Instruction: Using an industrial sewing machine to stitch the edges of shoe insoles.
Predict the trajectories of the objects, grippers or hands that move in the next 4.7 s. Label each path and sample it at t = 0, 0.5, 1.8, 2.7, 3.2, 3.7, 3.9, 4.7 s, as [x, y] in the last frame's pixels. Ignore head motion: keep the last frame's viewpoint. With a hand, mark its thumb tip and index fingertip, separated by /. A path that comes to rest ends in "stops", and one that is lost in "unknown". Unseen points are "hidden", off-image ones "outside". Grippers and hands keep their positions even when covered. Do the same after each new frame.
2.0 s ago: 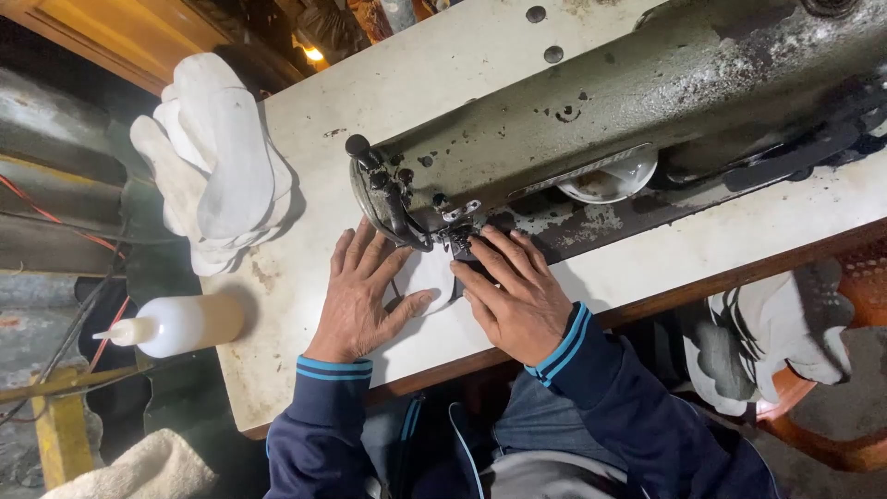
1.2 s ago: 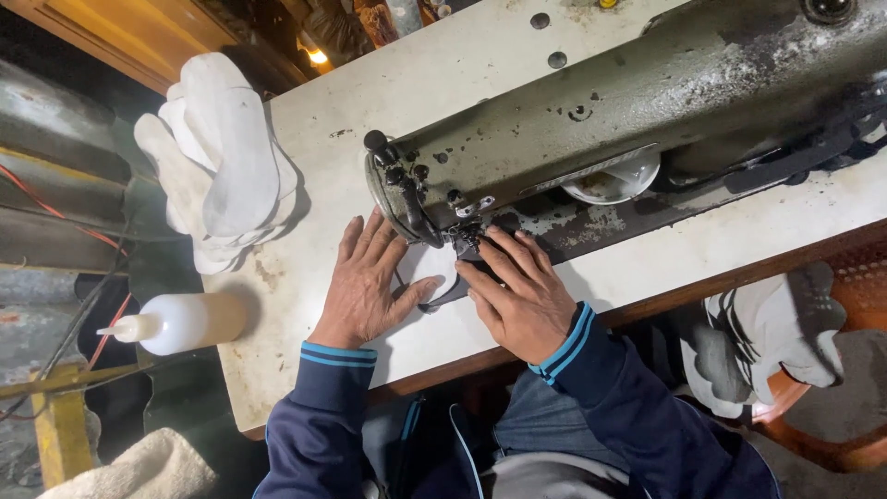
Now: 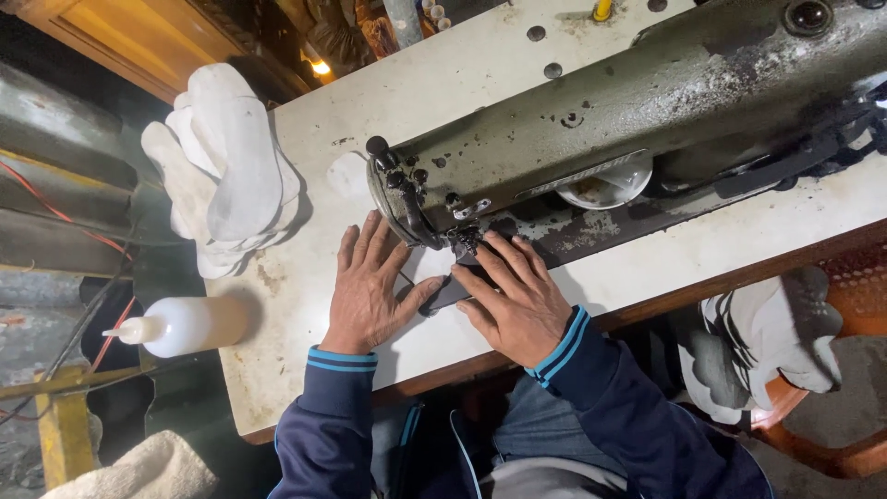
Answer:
white shoe insole: [392, 229] [369, 213] [393, 278] [451, 310] [471, 307] [472, 302] [473, 299] [460, 294]
left hand: [442, 280]/[420, 222] [437, 277]/[413, 225] [435, 298]/[403, 261] [493, 389]/[460, 344] [495, 370]/[498, 334] [478, 354]/[486, 339] [470, 347]/[473, 326] [449, 315]/[436, 278]
right hand: [462, 306]/[457, 272] [460, 307]/[455, 268] [459, 308]/[458, 266] [482, 291]/[467, 266] [495, 286]/[475, 266] [498, 286]/[480, 267] [497, 287]/[480, 266] [488, 291]/[468, 269]

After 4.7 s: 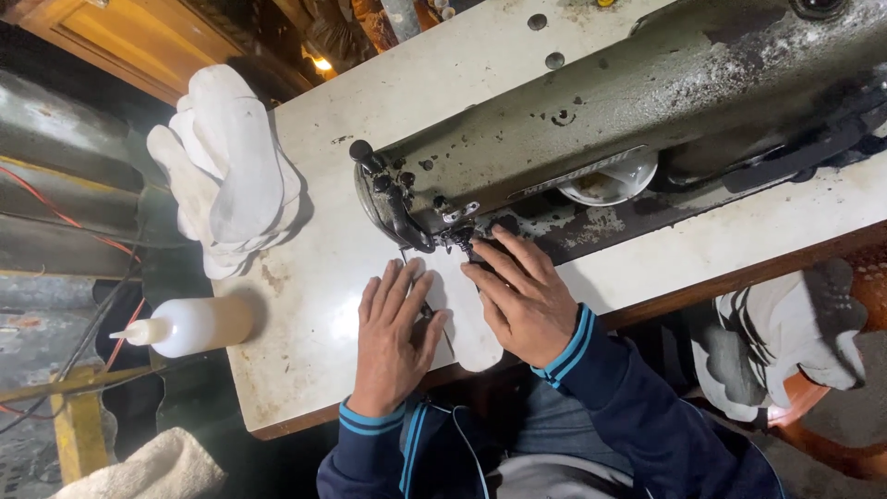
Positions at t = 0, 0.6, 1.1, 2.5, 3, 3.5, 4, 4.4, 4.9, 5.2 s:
white shoe insole: [457, 292] [446, 284] [442, 276] [439, 265] [439, 263] [438, 260] [433, 256] [426, 229] [406, 194] [394, 190]
left hand: [447, 314]/[434, 276] [436, 292]/[420, 250] [436, 282]/[417, 238] [458, 307]/[427, 244] [466, 320]/[429, 246] [460, 306]/[423, 241] [447, 293]/[419, 239] [442, 283]/[418, 229] [434, 269]/[418, 220] [427, 268]/[422, 232]
right hand: [485, 290]/[465, 268] [473, 293]/[462, 267] [478, 288]/[461, 268] [480, 291]/[461, 269] [480, 291]/[461, 269] [480, 293]/[458, 272] [480, 293]/[459, 273] [471, 298]/[457, 274] [461, 289]/[451, 261] [460, 290]/[453, 260]

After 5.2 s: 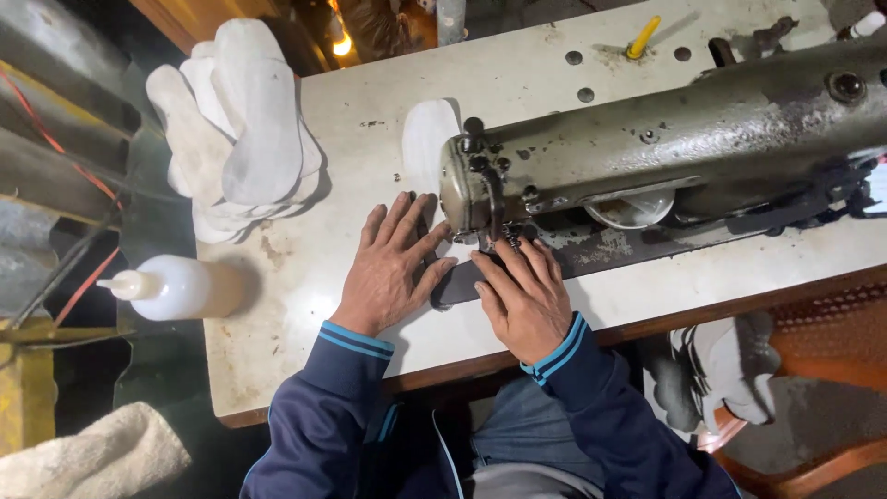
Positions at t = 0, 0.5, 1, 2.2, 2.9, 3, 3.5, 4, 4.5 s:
white shoe insole: [431, 180] [392, 213] [397, 285] [480, 300] [472, 293] [472, 293] [472, 285] [473, 279] [477, 260]
left hand: [453, 262]/[448, 227] [456, 285]/[444, 243] [471, 302]/[448, 264] [520, 384]/[507, 342] [485, 377]/[476, 341] [485, 374]/[474, 336] [486, 361]/[473, 321] [482, 353]/[474, 310] [472, 333]/[463, 289]
right hand: [481, 289]/[476, 258] [477, 288]/[480, 253] [484, 284]/[481, 255] [504, 284]/[488, 259] [503, 282]/[488, 259] [504, 281]/[487, 260] [506, 279]/[490, 260] [517, 310]/[506, 289] [588, 383]/[617, 355]

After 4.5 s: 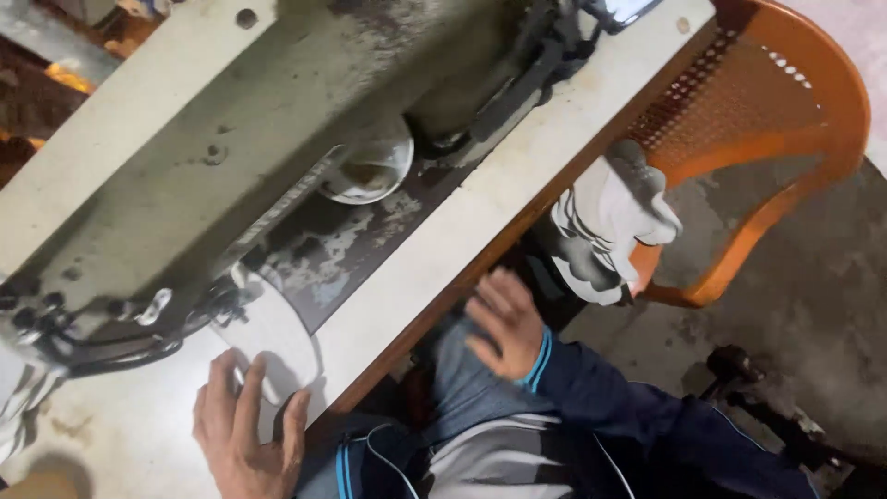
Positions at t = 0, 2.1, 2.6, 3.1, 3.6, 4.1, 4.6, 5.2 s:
white shoe insole: [261, 322] [203, 326] [194, 313] [178, 304] [157, 308] [147, 302] [135, 304] [120, 300]
off-white shoe insole: [621, 198] [620, 189] [597, 226] [432, 393] [345, 428] [319, 406] [315, 389] [302, 392]
left hand: [305, 391]/[259, 363] [288, 381]/[238, 350] [269, 370]/[223, 334] [265, 363]/[223, 332] [251, 374]/[209, 337] [232, 375]/[237, 342] [237, 389]/[243, 344] [226, 366]/[224, 333]
right hand: [467, 339]/[470, 304] [623, 212]/[635, 214] [618, 282]/[619, 246] [488, 488]/[488, 485] outside/[396, 448] [376, 443]/[360, 428] [371, 434]/[357, 412] [374, 410]/[328, 422]

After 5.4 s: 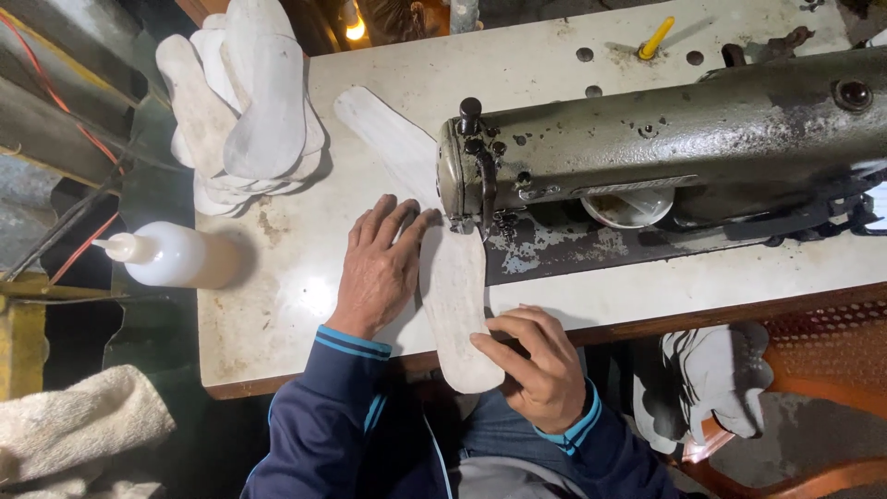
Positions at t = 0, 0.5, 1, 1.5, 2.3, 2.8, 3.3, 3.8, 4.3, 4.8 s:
white shoe insole: [398, 147] [375, 123] [377, 126] [375, 121] [314, 95] [219, 54] [263, 80] stops
off-white shoe insole: [456, 305] [460, 298] [455, 283] [458, 271] [462, 261] [460, 257] [457, 254] [460, 249] [463, 247] [456, 240]
left hand: [411, 246]/[430, 214] [416, 212]/[391, 200] [382, 229]/[390, 194] [372, 200]/[373, 200] [286, 131]/[289, 120] [243, 150]/[244, 135] [445, 253]/[434, 231] [465, 280]/[451, 230] [466, 280]/[450, 227] [460, 265]/[443, 214]
right hand: [517, 355]/[476, 336] [507, 315]/[474, 292] [504, 293]/[467, 275] [509, 306]/[475, 275] [498, 323]/[474, 279] [476, 326]/[473, 280] [471, 320]/[468, 274] [474, 316]/[473, 273] [483, 299]/[483, 264] [474, 284]/[482, 250]

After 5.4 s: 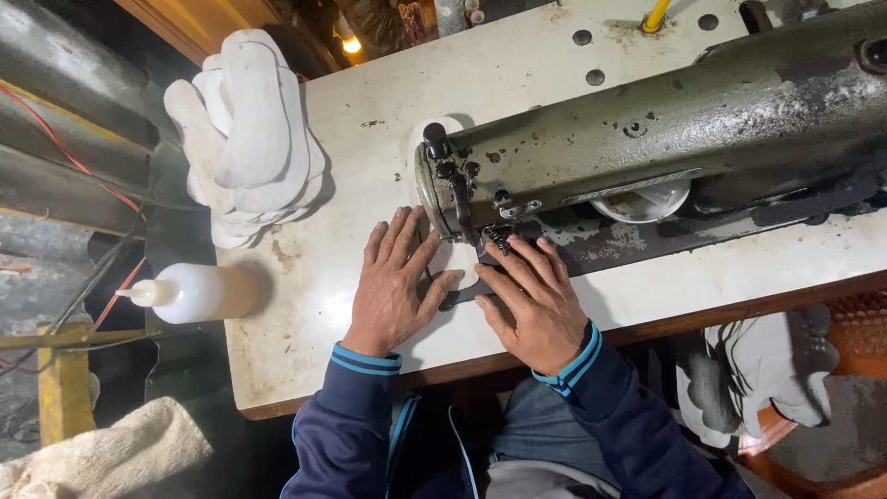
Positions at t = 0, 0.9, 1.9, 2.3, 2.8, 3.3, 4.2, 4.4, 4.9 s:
off-white shoe insole: [446, 222] [434, 204] [390, 214] [384, 243] [388, 278] [427, 299] [451, 301] [455, 296] [459, 291]
left hand: [457, 275]/[441, 230] [451, 261]/[439, 224] [451, 268]/[435, 237] [448, 274]/[431, 244] [449, 286]/[436, 257] [465, 349]/[449, 306] [447, 360]/[456, 332] [462, 359]/[461, 333] [480, 353]/[471, 325]
right hand: [478, 298]/[479, 269] [473, 304]/[476, 261] [468, 305]/[475, 258] [468, 304]/[477, 257] [470, 305]/[477, 258] [474, 303]/[480, 256] [488, 291]/[481, 259] stops

